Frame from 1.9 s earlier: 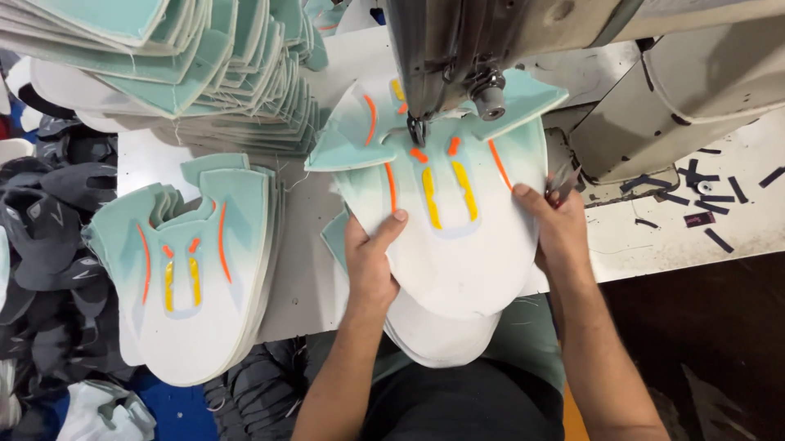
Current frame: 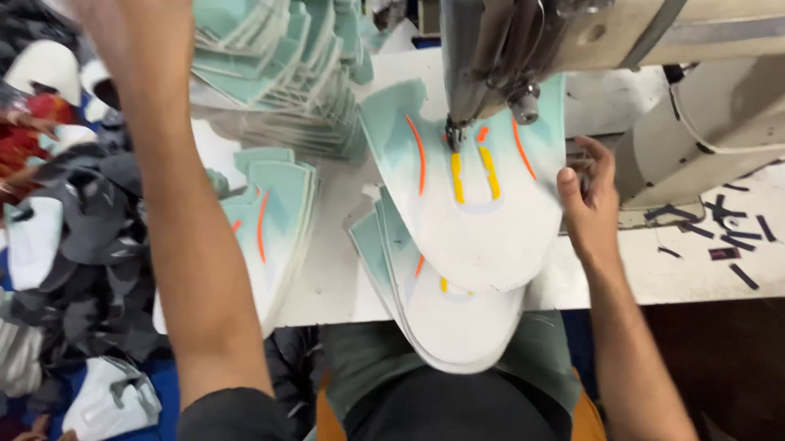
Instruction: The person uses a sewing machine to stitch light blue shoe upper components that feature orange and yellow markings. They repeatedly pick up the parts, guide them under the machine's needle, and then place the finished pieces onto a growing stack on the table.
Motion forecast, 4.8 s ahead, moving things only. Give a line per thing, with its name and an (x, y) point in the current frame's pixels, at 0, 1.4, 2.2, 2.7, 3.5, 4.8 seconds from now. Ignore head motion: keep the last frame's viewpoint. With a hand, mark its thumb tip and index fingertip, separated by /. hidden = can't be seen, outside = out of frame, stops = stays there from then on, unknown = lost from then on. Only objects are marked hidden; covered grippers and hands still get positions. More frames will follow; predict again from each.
light blue and white shoe upper: (473, 184) (458, 139) (484, 149) (483, 143) (460, 177) (451, 140)
light blue and white shoe upper: (451, 309) (451, 309) (451, 309) (451, 309) (451, 309) (450, 272)
thread snips: (581, 179) (556, 102) (528, 235) (551, 214) (573, 179) (551, 289)
right hand: (556, 169)/(574, 140) (519, 112)/(519, 102) (515, 221)/(518, 197) (522, 206)/(528, 171) (535, 185)/(536, 182) (521, 291)/(526, 267)

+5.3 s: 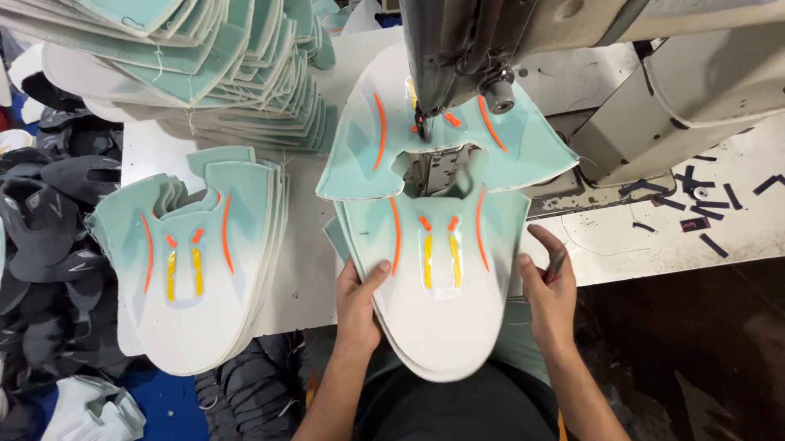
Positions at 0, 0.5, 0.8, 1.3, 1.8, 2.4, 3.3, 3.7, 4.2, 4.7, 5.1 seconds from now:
light blue and white shoe upper: (435, 123) (435, 123) (435, 123) (435, 123) (435, 123) (435, 123) (375, 74) (388, 53) (386, 51) outside hidden
light blue and white shoe upper: (439, 267) (433, 260) (435, 259) (452, 243) (456, 210) (453, 166) stops
thread snips: (552, 267) (519, 280) (516, 279) (558, 231) (569, 188) hidden hidden hidden hidden (567, 140) (559, 129)
left hand: (392, 267)/(381, 240) (413, 286)/(366, 248) (406, 282)/(361, 248) (397, 253)/(396, 225) (402, 199)/(402, 179) (378, 165)/(369, 144) (389, 63)/(354, 22) (390, 14)/outside (372, 12)/outside outside (429, 216)/(406, 184)
right hand: (521, 258)/(529, 234) (492, 273)/(508, 240) (491, 275)/(505, 241) (514, 235)/(515, 223) (523, 189)/(521, 176) (569, 120)/(551, 128) (493, 87)/(470, 80) (472, 88)/(475, 55) (486, 71)/(458, 59) (562, 130)/(573, 111) (506, 137)/(506, 121)

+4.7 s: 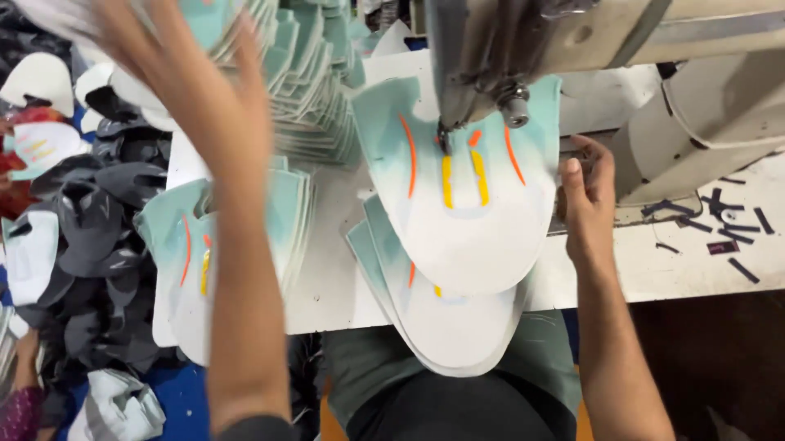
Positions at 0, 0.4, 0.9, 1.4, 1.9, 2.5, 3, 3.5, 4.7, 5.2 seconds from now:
light blue and white shoe upper: (464, 186) (464, 185) (452, 160) (454, 139) (480, 151) (479, 140) (466, 177) (452, 168) (421, 124) (421, 124)
light blue and white shoe upper: (451, 314) (451, 314) (451, 314) (451, 314) (451, 314) (451, 314) (451, 314) (451, 314) (445, 268) (465, 239)
thread snips: (574, 165) (566, 155) (553, 120) (549, 105) (548, 211) (563, 199) (572, 191) (580, 184) (529, 274) (574, 232)
left hand: (242, 19)/outside (439, 234)/(419, 204) (429, 202)/(417, 179) (431, 174)/(421, 156) (456, 215)/(440, 193) (421, 182)/(423, 169) (410, 233)/(399, 213) (376, 200)/(361, 178) (410, 291)/(376, 265) (410, 243)/(405, 214)
right hand: (569, 157)/(581, 138) (515, 161)/(516, 146) (517, 132)/(518, 116) (516, 112)/(519, 111) (522, 195)/(530, 171) (532, 193)/(540, 153) (513, 275)/(499, 232) (534, 182)/(539, 176) (503, 273)/(514, 262) (534, 232)/(539, 206)

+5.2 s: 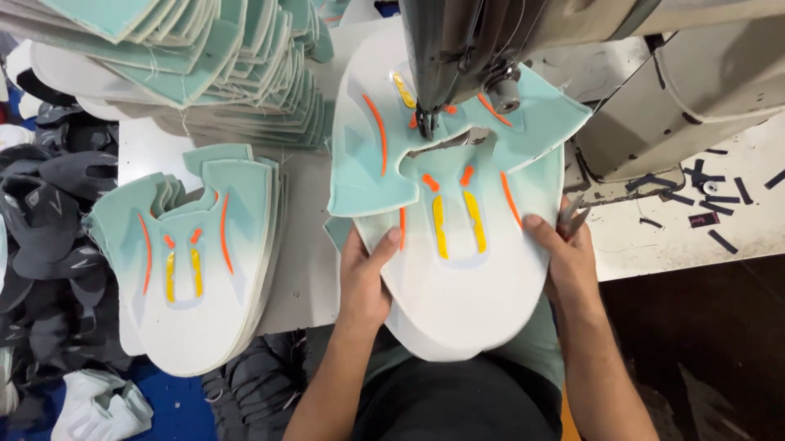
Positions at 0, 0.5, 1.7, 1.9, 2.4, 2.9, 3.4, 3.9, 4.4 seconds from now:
light blue and white shoe upper: (415, 120) (415, 120) (374, 94) (378, 75) (386, 55) hidden hidden hidden hidden
light blue and white shoe upper: (459, 233) (450, 212) (451, 163) (451, 163) (451, 163) (449, 164) (444, 166) (435, 135) (439, 119)
thread snips: (572, 217) (562, 194) hidden hidden hidden (569, 143) (554, 131) (542, 95) (540, 80)
left hand: (398, 240)/(390, 205) (395, 211)/(388, 193) (353, 60)/(338, 72) (375, 75)/(347, 36) (373, 38)/(358, 2) outside (417, 230)/(400, 199) (399, 189)/(392, 163) (400, 162)/(385, 133)
right hand: (530, 218)/(534, 188) (520, 194)/(519, 177) (521, 53)/(520, 47) (504, 88)/(512, 81) (470, 105)/(457, 80) (532, 137)/(569, 100) (505, 131)/(506, 119) (503, 104)/(501, 92) (509, 86)/(503, 78)

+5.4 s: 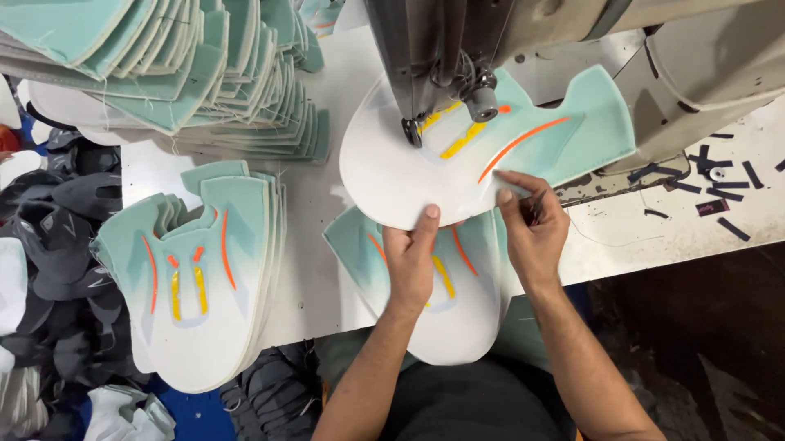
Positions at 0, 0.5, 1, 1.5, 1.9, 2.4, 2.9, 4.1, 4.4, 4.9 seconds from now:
light blue and white shoe upper: (460, 142) (454, 141) (458, 148) (433, 195) (413, 191) (402, 140) (359, 129) (359, 129) (359, 129) (349, 143)
light blue and white shoe upper: (439, 282) (439, 282) (439, 282) (439, 282) (439, 282) (439, 282) (425, 279) (430, 211) (434, 192) (440, 189)
thread snips: (532, 211) (562, 193) (502, 243) (571, 182) (557, 167) (541, 100) (504, 261) (544, 183) (546, 149) hidden
left hand: (432, 209)/(433, 206) (390, 192)/(383, 164) (453, 234)/(438, 200) (367, 229)/(346, 201) (346, 198)/(328, 171) (338, 152)/(322, 129) (402, 306)/(345, 281) (377, 208)/(368, 184) (379, 191)/(370, 167) (323, 120)/(331, 110)
right hand: (501, 192)/(505, 177) (532, 185)/(534, 146) (497, 239)/(489, 189) (534, 181)/(543, 128) (500, 179)/(505, 146) (495, 120)/(503, 101) (483, 273)/(505, 241) (504, 182)/(506, 165) (509, 153)/(507, 140) (471, 131)/(490, 113)

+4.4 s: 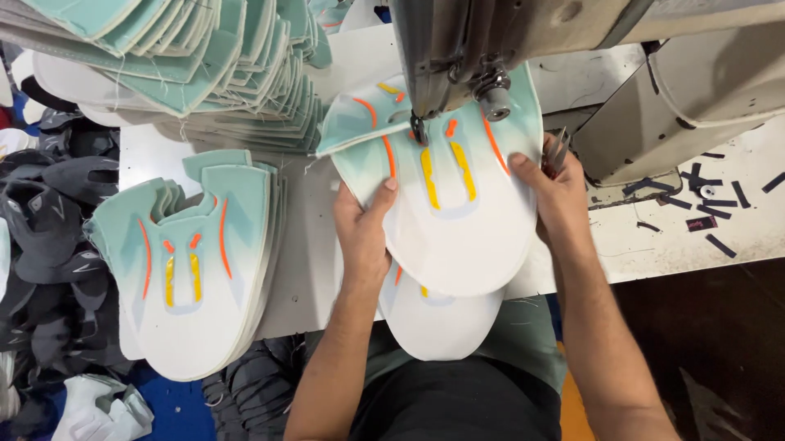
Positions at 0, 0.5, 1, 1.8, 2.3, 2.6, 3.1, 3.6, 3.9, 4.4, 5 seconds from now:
light blue and white shoe upper: (378, 108) (368, 124) (370, 91) (376, 78) hidden hidden hidden hidden hidden hidden hidden
light blue and white shoe upper: (446, 186) (452, 184) (452, 184) (452, 184) (452, 184) (440, 185) (443, 172) (439, 140) (438, 127) (468, 145) (466, 148)
thread snips: (556, 152) hidden hidden hidden hidden hidden (548, 125) (537, 84) (536, 78) (543, 202) (545, 222)
left hand: (391, 183)/(382, 160) (336, 111)/(343, 102) (357, 86)/(347, 48) (354, 25)/outside unknown
right hand: (519, 154)/(517, 142) (484, 130)/(503, 113) (453, 112)/(451, 62) (451, 100)/(449, 64) (576, 149)/(578, 144) (550, 131)/(551, 101) (502, 128)/(505, 113) (500, 94)/(500, 81) (503, 86)/(503, 78) (515, 179)/(517, 166) (515, 215)/(518, 172)

